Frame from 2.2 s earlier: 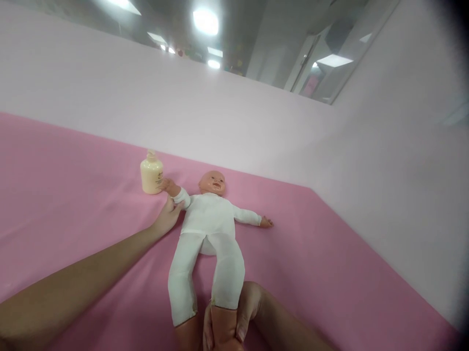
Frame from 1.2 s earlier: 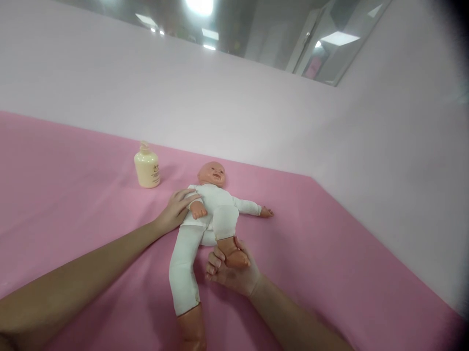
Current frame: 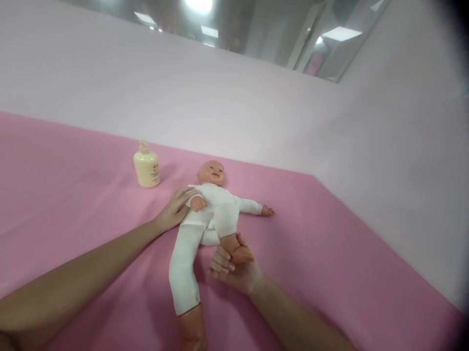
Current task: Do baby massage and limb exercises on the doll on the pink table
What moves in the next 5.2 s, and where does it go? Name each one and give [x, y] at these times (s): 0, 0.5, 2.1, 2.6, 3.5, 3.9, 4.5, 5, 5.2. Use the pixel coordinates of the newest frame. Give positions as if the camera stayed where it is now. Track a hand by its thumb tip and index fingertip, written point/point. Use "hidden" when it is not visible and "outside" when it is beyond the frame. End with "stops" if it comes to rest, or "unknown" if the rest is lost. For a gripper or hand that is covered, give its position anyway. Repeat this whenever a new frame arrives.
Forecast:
left hand: [190, 202]/[197, 192] [191, 203]/[199, 193] [192, 203]/[198, 192] [192, 206]/[200, 193] [179, 189]/[187, 186] [181, 190]/[189, 188] [191, 204]/[199, 195] stops
right hand: [238, 231]/[232, 261] [236, 229]/[231, 261] [241, 230]/[234, 267] [237, 227]/[231, 259] [244, 267]/[234, 313] [246, 278]/[241, 324] [239, 225]/[237, 260] stops

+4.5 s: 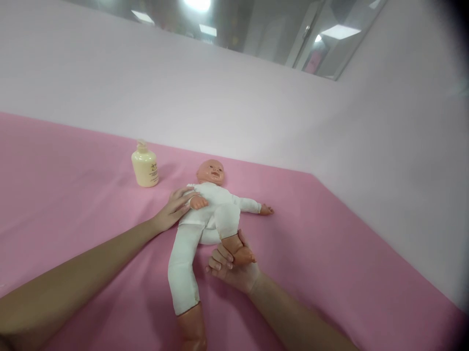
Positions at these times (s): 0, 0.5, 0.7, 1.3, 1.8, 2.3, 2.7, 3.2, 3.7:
left hand: [190, 204]/[198, 194] [189, 202]/[199, 194] [189, 202]/[199, 194] [186, 195]/[187, 188] [178, 188]/[173, 179] [182, 192]/[182, 185] [185, 202]/[197, 197] [185, 196]/[185, 187] [175, 188]/[175, 184]
right hand: [238, 224]/[236, 259] [238, 226]/[234, 260] [238, 226]/[233, 261] [245, 266]/[226, 307] [225, 295]/[208, 308] [251, 269]/[240, 310] [234, 229]/[228, 262] [239, 233]/[212, 262] [244, 243]/[226, 262]

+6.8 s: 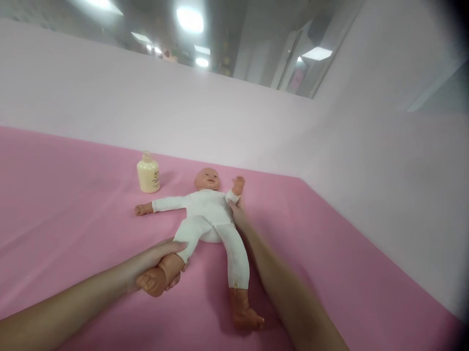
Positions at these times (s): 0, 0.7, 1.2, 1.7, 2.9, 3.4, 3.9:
left hand: [188, 240]/[180, 263] [189, 271]/[214, 268] [165, 300]/[201, 294] [183, 215]/[192, 237] [158, 289]/[192, 283] [162, 293]/[194, 293] [174, 223]/[181, 247]

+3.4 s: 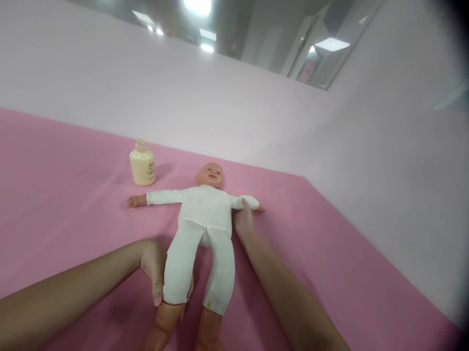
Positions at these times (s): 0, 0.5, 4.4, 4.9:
left hand: [147, 307]/[185, 305] [167, 222]/[174, 249] unknown

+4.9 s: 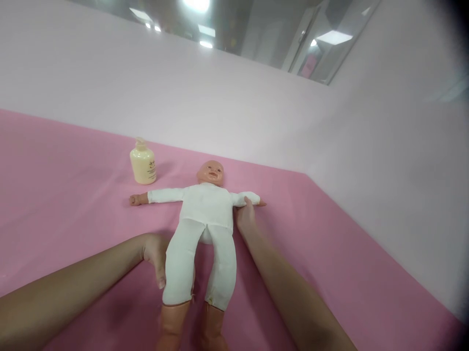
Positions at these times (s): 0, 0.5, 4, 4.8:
left hand: [155, 291]/[189, 285] [169, 221]/[177, 243] [157, 261]/[180, 275] [164, 293]/[198, 289]

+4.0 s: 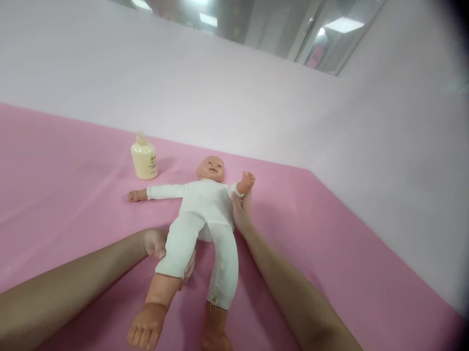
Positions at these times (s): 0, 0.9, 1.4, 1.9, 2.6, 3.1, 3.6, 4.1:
left hand: [160, 256]/[183, 270] [167, 288]/[200, 284] unknown
right hand: [234, 193]/[244, 177] [253, 193]/[243, 187] [229, 194]/[232, 181] [219, 207]/[212, 191] [246, 189]/[254, 182] [254, 191]/[258, 188] [249, 189]/[259, 184] [218, 204]/[213, 193]

